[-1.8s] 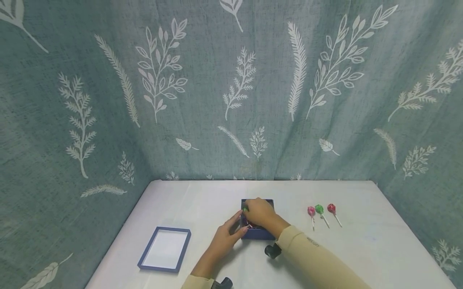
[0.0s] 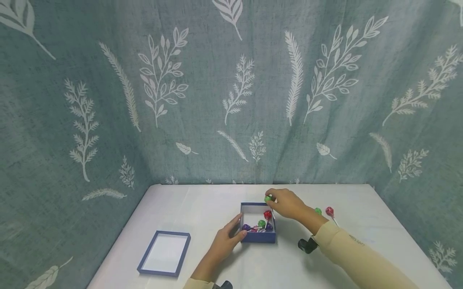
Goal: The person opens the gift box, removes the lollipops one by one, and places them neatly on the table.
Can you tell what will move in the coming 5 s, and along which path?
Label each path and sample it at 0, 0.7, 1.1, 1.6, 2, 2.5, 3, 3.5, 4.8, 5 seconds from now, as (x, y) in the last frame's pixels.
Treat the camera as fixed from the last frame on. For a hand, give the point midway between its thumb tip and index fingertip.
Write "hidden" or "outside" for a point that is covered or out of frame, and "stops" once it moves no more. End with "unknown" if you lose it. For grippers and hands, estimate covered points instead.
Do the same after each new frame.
green lollipop: (268, 201) (301, 200) (315, 201) (331, 204) (339, 207) (343, 209) stops
right hand: (259, 199) (291, 199) (305, 199) (321, 202) (330, 205) (334, 208) (333, 209) (333, 209) (337, 207) (335, 204)

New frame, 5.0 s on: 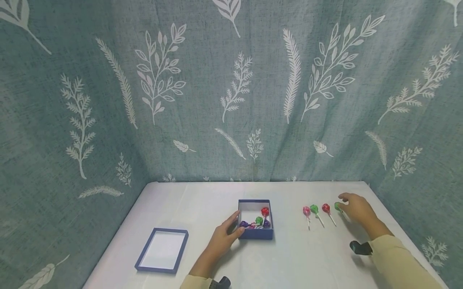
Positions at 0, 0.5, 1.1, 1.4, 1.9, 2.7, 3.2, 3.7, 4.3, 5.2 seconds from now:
purple lollipop: (245, 224) (245, 224) (245, 224) (245, 224) (245, 224) hidden hidden (251, 214) (249, 214) (246, 213)
right hand: (331, 201) (312, 199) (275, 202) (253, 208) (236, 219) (236, 223) (235, 215) (242, 216) (237, 216) (236, 215)

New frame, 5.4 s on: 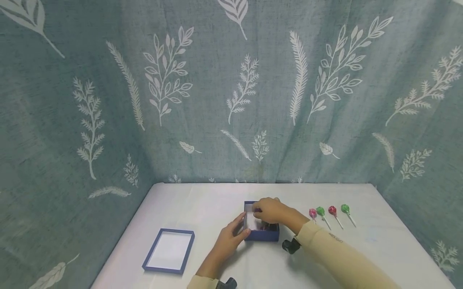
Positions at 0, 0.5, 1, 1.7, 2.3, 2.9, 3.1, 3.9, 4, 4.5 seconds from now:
purple lollipop: (258, 211) (279, 203) (320, 198) (349, 202) (357, 207) stops
right hand: (247, 212) (270, 202) (306, 199) (340, 200) (349, 205) (350, 208) stops

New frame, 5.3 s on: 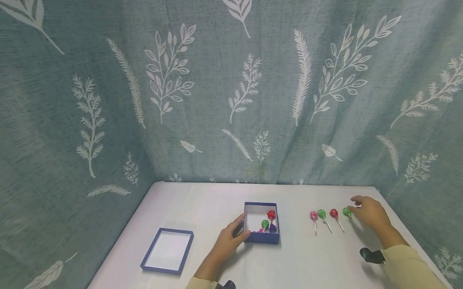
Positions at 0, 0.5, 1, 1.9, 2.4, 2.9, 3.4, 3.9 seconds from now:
right hand: (343, 204) (317, 205) (291, 205) (260, 211) (260, 217) (258, 220) (255, 221) (252, 218)

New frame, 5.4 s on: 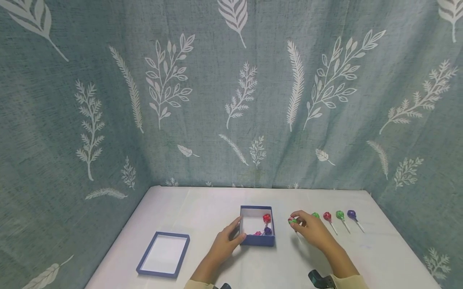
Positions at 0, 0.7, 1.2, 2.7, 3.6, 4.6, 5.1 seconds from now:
green lollipop: (294, 222) (312, 234) (319, 242) (318, 250) hidden (320, 251) (320, 251)
right hand: (284, 219) (302, 230) (310, 238) (310, 243) (272, 216) (254, 216) (254, 222)

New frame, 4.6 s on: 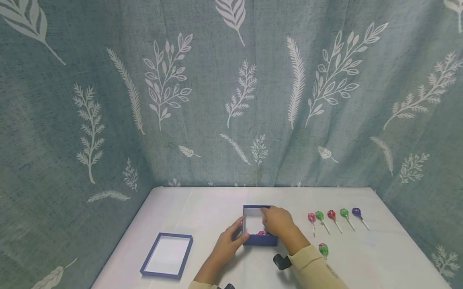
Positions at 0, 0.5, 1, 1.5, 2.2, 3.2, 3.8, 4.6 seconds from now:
red lollipop: hidden hidden (264, 222) (264, 215) (275, 213) (306, 229) (328, 240) (338, 248)
right hand: (256, 215) (257, 221) (257, 221) (254, 213) (266, 212) (297, 226) (319, 236) (329, 243)

